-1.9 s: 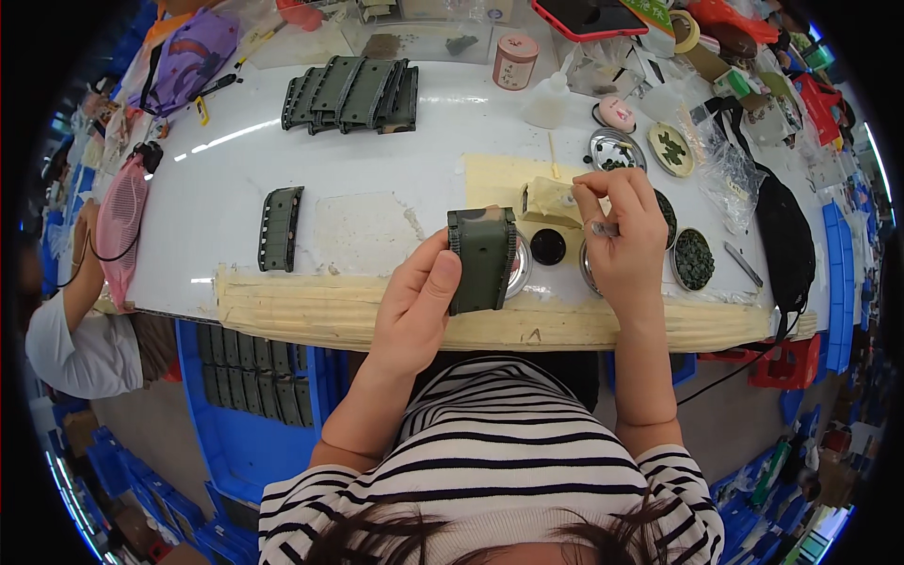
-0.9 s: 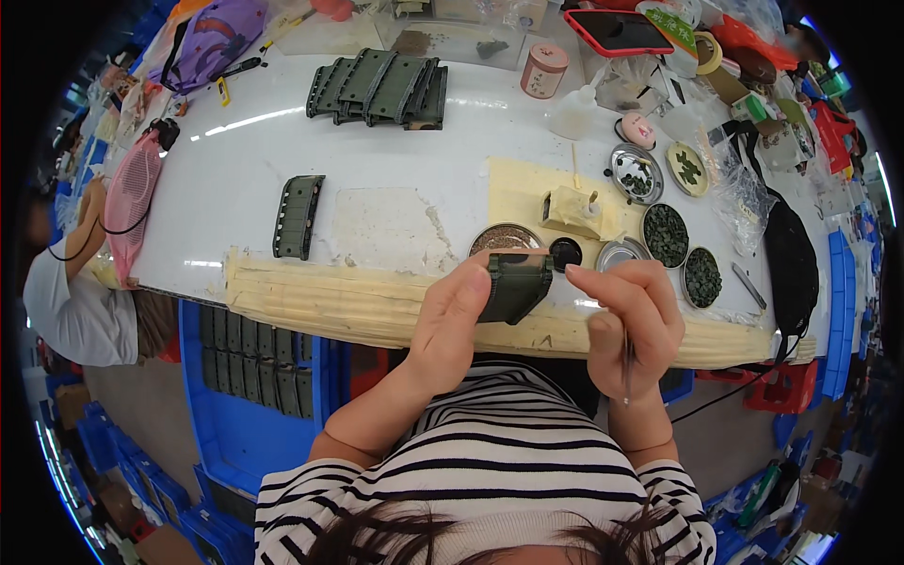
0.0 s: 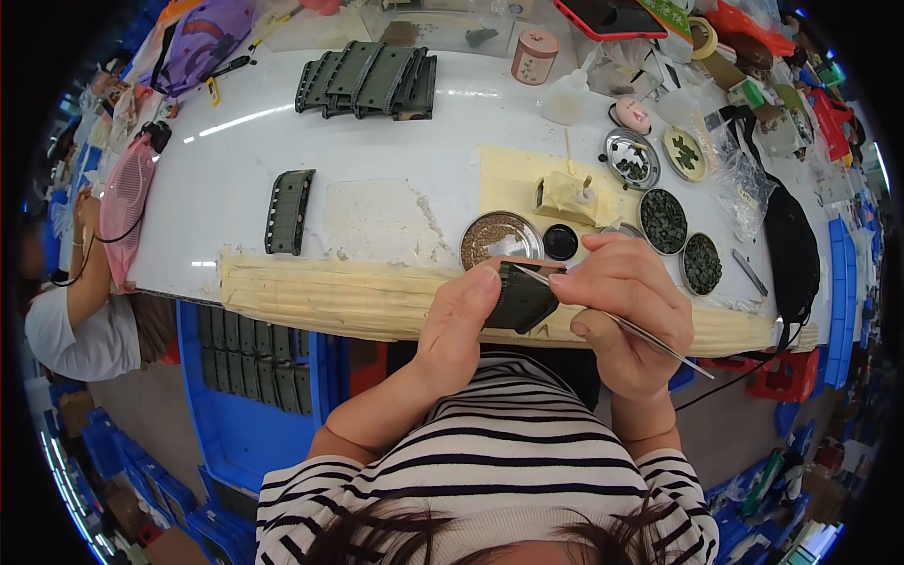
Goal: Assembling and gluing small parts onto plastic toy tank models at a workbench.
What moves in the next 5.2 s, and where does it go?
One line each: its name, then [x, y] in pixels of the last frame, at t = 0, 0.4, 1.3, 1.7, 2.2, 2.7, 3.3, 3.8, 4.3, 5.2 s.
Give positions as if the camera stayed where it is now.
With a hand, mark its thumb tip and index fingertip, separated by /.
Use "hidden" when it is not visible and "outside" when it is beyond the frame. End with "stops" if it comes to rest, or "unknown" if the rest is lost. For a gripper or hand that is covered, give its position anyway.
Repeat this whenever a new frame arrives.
green toy tank hull: [524, 297] [523, 296] [505, 289] [396, 254] [448, 272] [328, 220] [309, 217] [294, 216] stops
green toy tank hull: [384, 79] [384, 79] [384, 79] [384, 79] [384, 79] [384, 79] [384, 79] [367, 70] [536, 285] [499, 282]
metal tweezers: [616, 319] [614, 321] [665, 304] [679, 290] [675, 292] [671, 293] [659, 293] [667, 301] [635, 277] [671, 284]
left hand: [484, 271]/[544, 264] [485, 273]/[542, 264] [455, 249]/[527, 255] [338, 227]/[413, 213] [383, 244]/[460, 233] [351, 228]/[311, 189] [369, 131]/[326, 125] [369, 95]/[332, 99] [508, 350]/[420, 260] [476, 252]/[500, 232]
right hand: [554, 326]/[561, 283] [547, 327]/[551, 286] [653, 304]/[626, 271] [678, 275]/[649, 261] [668, 279]/[645, 261] [652, 277]/[635, 261] [633, 280]/[622, 264] [650, 296]/[625, 279] [562, 289]/[618, 269] [633, 274]/[634, 267]

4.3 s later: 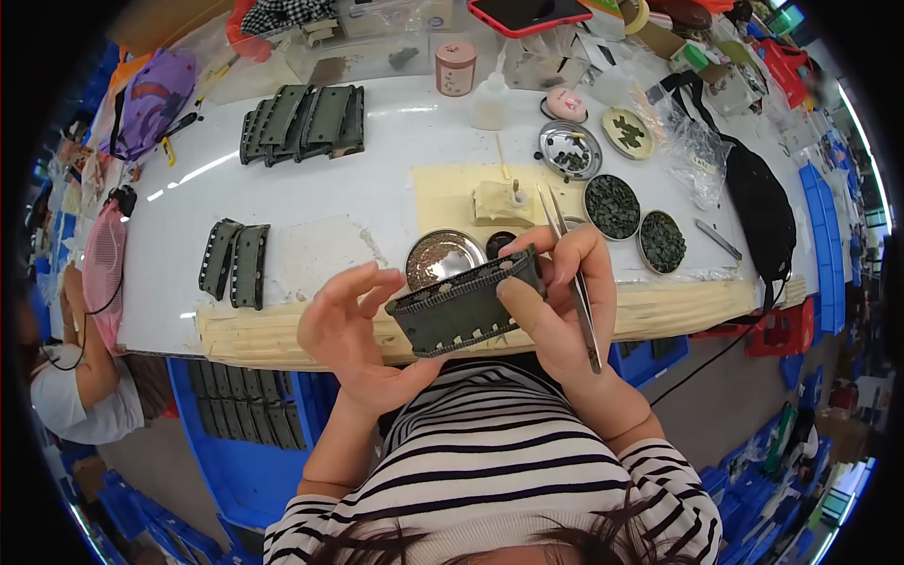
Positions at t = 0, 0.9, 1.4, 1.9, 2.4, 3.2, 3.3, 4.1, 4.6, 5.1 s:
green toy tank hull: [466, 302] [438, 303] [441, 302] [493, 329] [480, 331] [483, 333] [483, 333] [464, 312] [406, 288] [393, 284]
metal tweezers: [572, 275] [628, 270] [618, 264] [590, 292] [584, 306] [583, 311] [584, 310] [610, 265] [577, 256] [579, 258]
left hand: [460, 366]/[356, 296] [413, 277]/[438, 251] [425, 281]/[420, 237] [470, 282]/[503, 311] [463, 282]/[478, 322] [462, 279]/[478, 324] [462, 278]/[479, 323] [460, 294]/[462, 240] [390, 284]/[392, 230] [374, 275]/[383, 233]
right hand: [498, 301]/[553, 271] [586, 268]/[586, 260] [583, 261]/[583, 256] [545, 305]/[524, 300] [531, 318]/[516, 303] [527, 325]/[512, 304] [529, 324]/[513, 304] [581, 252]/[551, 257] [532, 249]/[527, 244] [534, 248]/[528, 244]

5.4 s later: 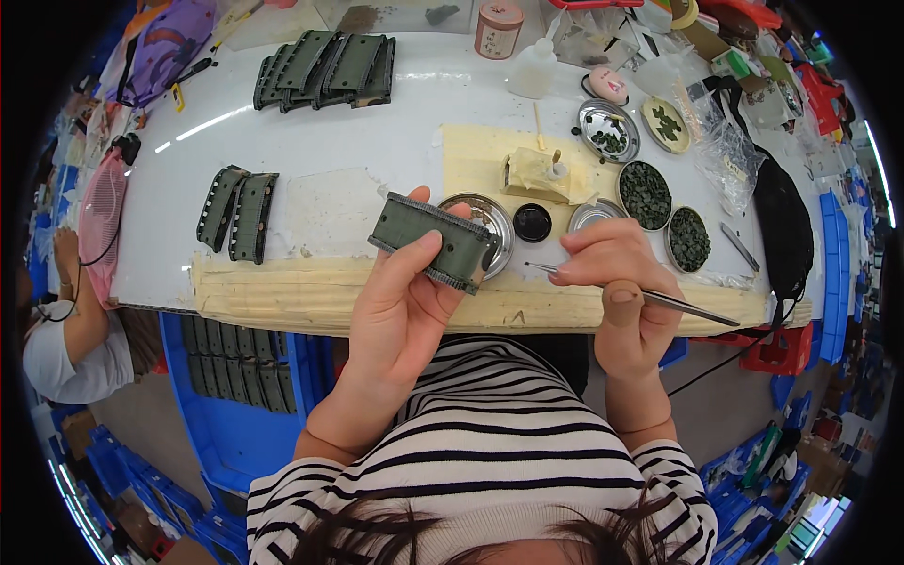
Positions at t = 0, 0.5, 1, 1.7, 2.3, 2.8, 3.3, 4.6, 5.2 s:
green toy tank hull: [434, 242] [444, 245] [446, 246] [448, 247] [451, 250] [452, 252] [448, 254] [376, 246] [384, 251]
metal tweezers: [636, 292] [615, 284] [610, 287] [607, 304] [598, 331] [594, 346] [592, 347] [540, 268] [539, 263]
left hand: [425, 237]/[424, 195] [444, 240]/[433, 198] unknown
right hand: [589, 281]/[567, 270] [554, 272]/[535, 260] [551, 274]/[533, 259] [541, 283]/[532, 263] [536, 314]/[534, 284] [529, 329]/[533, 295] [528, 327]/[530, 295] [494, 272]/[499, 266] [492, 269]/[494, 261]

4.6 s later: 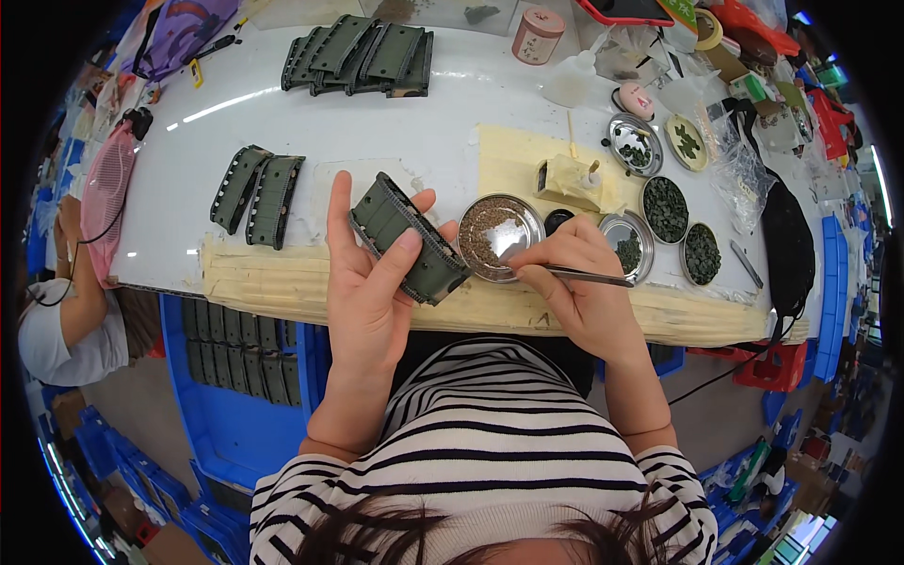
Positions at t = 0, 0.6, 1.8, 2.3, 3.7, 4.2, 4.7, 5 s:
green toy tank hull: [410, 240] [419, 245] [516, 272] [518, 273] [526, 273] [467, 241] [448, 235] [459, 231]
metal tweezers: [568, 273] [568, 268] [613, 310] [616, 309] [641, 285] [629, 252] [628, 257] [634, 328]
left hand: [408, 233]/[389, 182] [406, 232]/[424, 231] [486, 238]/[518, 259] [486, 241]/[522, 258] [507, 248]/[540, 250] [473, 247]/[460, 187] [451, 232]/[439, 185] [450, 222]/[449, 184]
right hand: [523, 274]/[528, 268] [521, 271]/[523, 263] [546, 307]/[542, 265] [553, 307]/[547, 265] [613, 268]/[577, 256] [593, 231]/[587, 229] [595, 233]/[588, 232] [586, 314]/[567, 298]

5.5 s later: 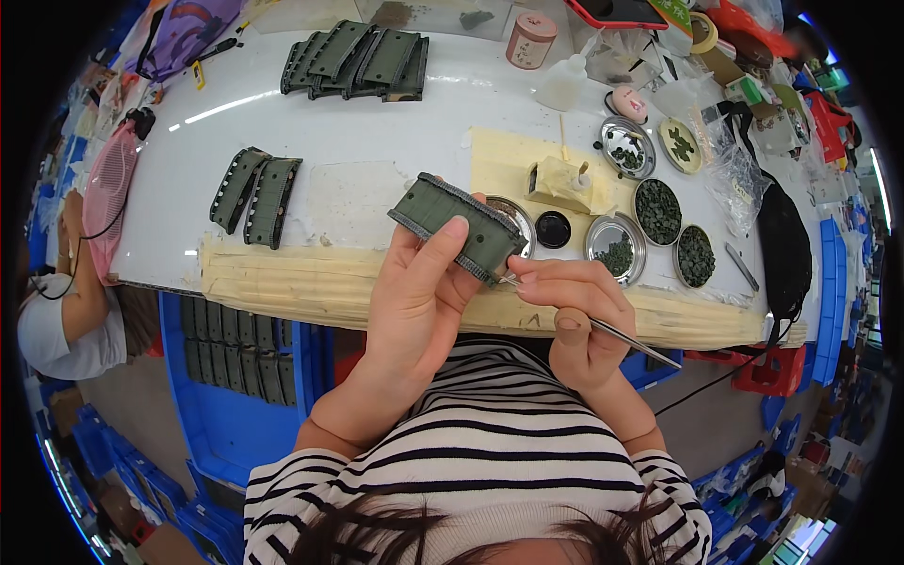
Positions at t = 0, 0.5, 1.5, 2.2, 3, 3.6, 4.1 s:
green toy tank hull: [458, 229] [457, 227] [460, 230] [451, 227] [454, 231] [474, 239] [466, 236]
metal tweezers: [593, 321] [590, 318] [598, 314] [600, 292] [582, 326] [580, 344] [585, 332]
left hand: [452, 221]/[450, 184] [453, 222]/[449, 184] [459, 222]/[455, 195] [464, 228]/[450, 194] [450, 221]/[451, 189] [461, 231]/[471, 201] [462, 229]/[467, 198]
right hand: [544, 304]/[526, 285] [542, 300]/[523, 281] [544, 297]/[527, 283] [538, 281]/[526, 273] [522, 304]/[514, 283] [528, 323]/[522, 298] [539, 313]/[524, 291]

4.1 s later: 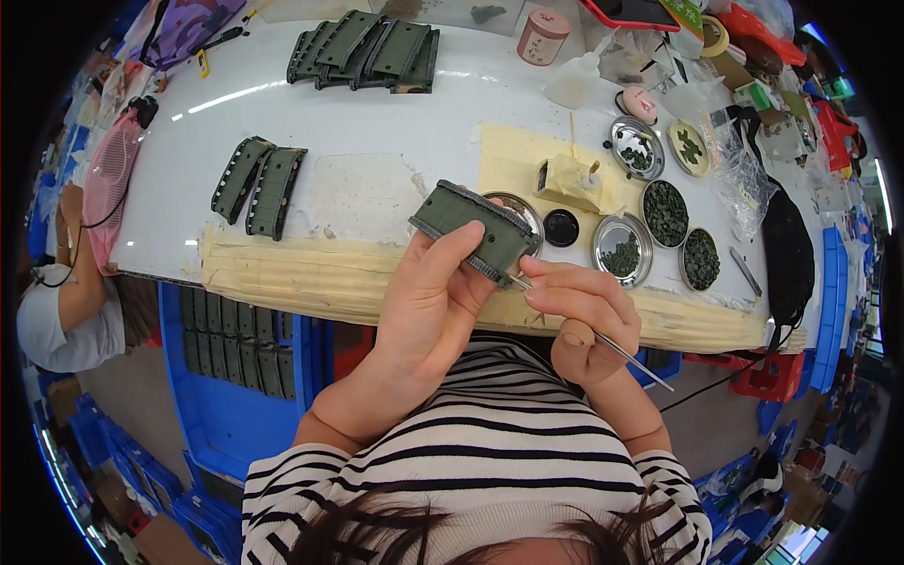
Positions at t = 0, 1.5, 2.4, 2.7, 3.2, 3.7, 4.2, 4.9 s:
green toy tank hull: [475, 232] [474, 197] [495, 169] [498, 174] [515, 256] [494, 244] [500, 231] [500, 234]
metal tweezers: [593, 333] [650, 361] [641, 352] [637, 349] [629, 299] [624, 317] [655, 306] [657, 290]
left hand: [471, 225]/[475, 193] [418, 176]/[474, 147] [428, 147]/[503, 164] [430, 152]/[504, 168] [521, 263]/[466, 190] [503, 242]/[461, 200] [489, 230]/[468, 185] [493, 233]/[467, 185]
right hand: [547, 312]/[533, 290] [639, 345]/[613, 325] [638, 384]/[586, 312] [618, 357]/[578, 310] [540, 314]/[609, 274] [550, 307]/[607, 300] [603, 293]/[604, 266] [627, 271]/[596, 254]

